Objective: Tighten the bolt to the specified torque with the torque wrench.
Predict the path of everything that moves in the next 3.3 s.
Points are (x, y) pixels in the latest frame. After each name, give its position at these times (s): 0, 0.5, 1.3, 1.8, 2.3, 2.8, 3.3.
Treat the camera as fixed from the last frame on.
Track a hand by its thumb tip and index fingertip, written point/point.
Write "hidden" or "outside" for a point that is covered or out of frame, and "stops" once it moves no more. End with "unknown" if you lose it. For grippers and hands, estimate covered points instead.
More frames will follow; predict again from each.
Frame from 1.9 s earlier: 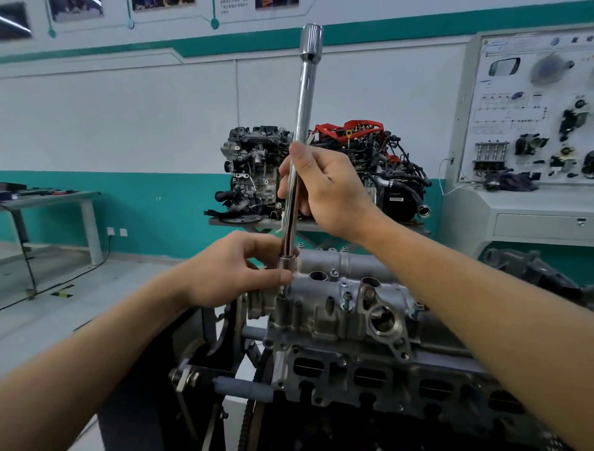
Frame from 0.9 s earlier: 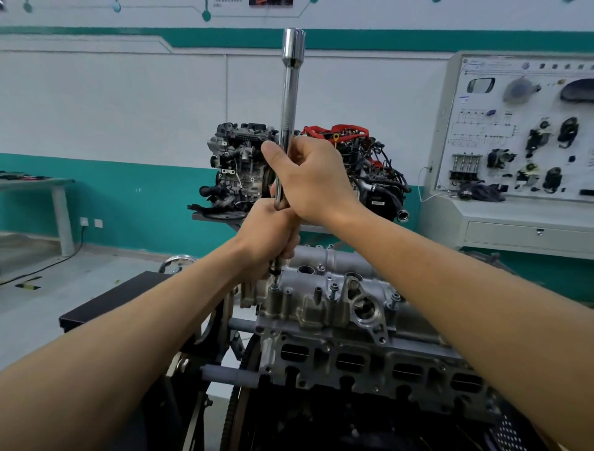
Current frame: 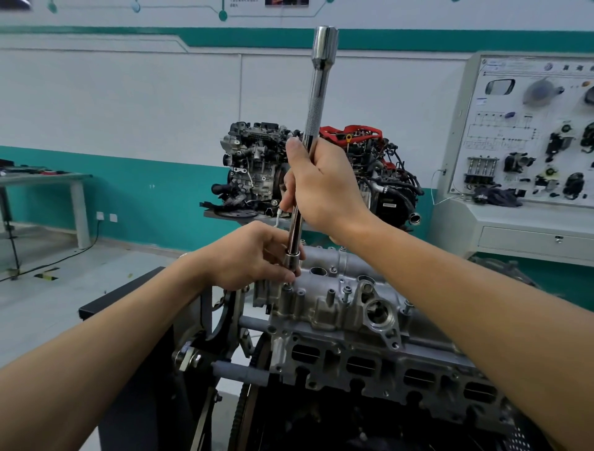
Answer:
chrome socket extension bar with bit: (307, 155) (307, 157) (306, 156) (320, 144) (373, 154) (351, 155) (353, 157)
left hand: (293, 277)/(302, 258) (288, 279)/(297, 265) (286, 280)/(297, 260) (309, 267)/(310, 245) (353, 276)/(354, 249) (348, 279)/(349, 259) (351, 280)/(356, 262)
right hand: (291, 139)/(290, 168) (292, 135)/(297, 163) (289, 135)/(289, 157) (307, 114)/(311, 141) (363, 120)/(366, 150) (364, 128)/(332, 153) (363, 142)/(336, 156)

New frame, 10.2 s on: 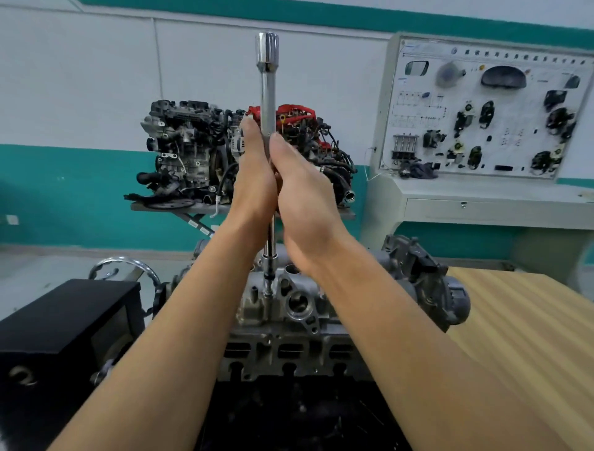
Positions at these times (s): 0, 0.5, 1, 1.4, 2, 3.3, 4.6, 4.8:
chrome socket extension bar with bit: (268, 161) (284, 161) (276, 159) (266, 160) (294, 165) (298, 162) (349, 160) (349, 162)
left hand: (258, 116)/(292, 131) (304, 223)/(289, 196) (300, 222)/(287, 215) (288, 209)/(289, 203) (308, 197)/(295, 229) (279, 274)/(291, 268) (336, 263)/(338, 254) (336, 263)/(338, 252)
right hand: (277, 138)/(255, 139) (240, 128)/(278, 148) (250, 134)/(284, 140) (266, 153)/(260, 148) (282, 153)/(270, 158) (281, 111)/(297, 151) (336, 105)/(353, 141) (337, 106)/(349, 141)

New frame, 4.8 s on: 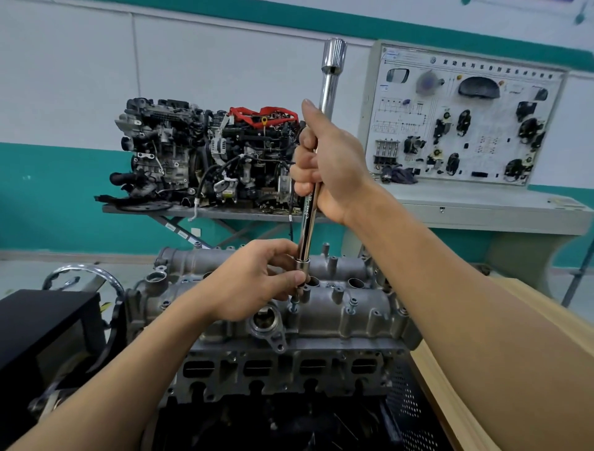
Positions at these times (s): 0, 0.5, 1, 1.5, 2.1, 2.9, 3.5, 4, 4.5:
chrome socket extension bar with bit: (316, 167) (311, 163) (320, 163) (314, 166) (310, 169) (314, 174) (321, 174) (320, 175) (328, 172)
left hand: (304, 274)/(308, 262) (297, 274)/(311, 263) (320, 215)/(326, 204) (335, 202)/(314, 189) (323, 206)/(316, 209) (335, 228)/(317, 212) (323, 223)/(313, 235) (321, 220)/(310, 235) (327, 237)/(319, 240)
right hand: (304, 107)/(315, 145) (312, 119)/(298, 146) (272, 120)/(300, 146) (286, 134)/(321, 139) (287, 126)/(305, 135) (298, 145)/(314, 154) (315, 138)/(309, 153) (320, 141)/(311, 152) (323, 142)/(310, 151)

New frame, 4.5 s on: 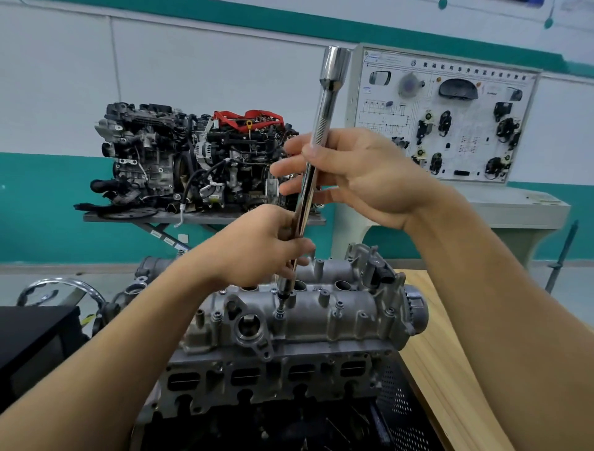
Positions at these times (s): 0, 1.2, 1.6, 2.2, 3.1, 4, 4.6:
chrome socket extension bar with bit: (309, 176) (306, 178) (295, 177) (299, 178) (295, 175) (300, 178) (357, 156)
left hand: (311, 241)/(303, 244) (312, 240)/(297, 244) (308, 238)/(303, 240) (307, 246)/(307, 239) (302, 233)/(312, 237) (302, 274)/(301, 277) (358, 247)/(359, 256)
right hand: (302, 147)/(290, 156) (271, 142)/(313, 170) (282, 182)/(289, 182) (263, 164)/(296, 180) (292, 159)/(289, 179) (293, 153)/(296, 179) (352, 121)/(351, 146)

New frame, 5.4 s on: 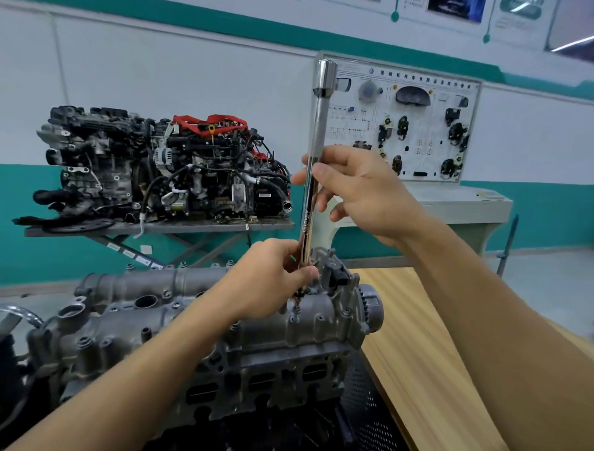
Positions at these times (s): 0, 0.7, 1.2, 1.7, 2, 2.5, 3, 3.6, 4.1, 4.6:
left hand: (320, 266)/(312, 274) (324, 227)/(296, 240) (329, 229)/(315, 218) (323, 228)/(311, 237) (327, 246)/(309, 237) (330, 240)/(313, 247) (327, 243)/(317, 250) (312, 238)/(325, 234) (321, 239)/(320, 242) (319, 246)/(315, 245)
right hand: (313, 165)/(304, 172) (290, 161)/(308, 154) (281, 166)/(311, 161) (283, 160)/(310, 174) (288, 169)/(305, 168) (281, 173)/(307, 174) (280, 173)/(312, 184) (306, 172)/(298, 180) (297, 171)/(305, 177) (291, 162)/(312, 195)

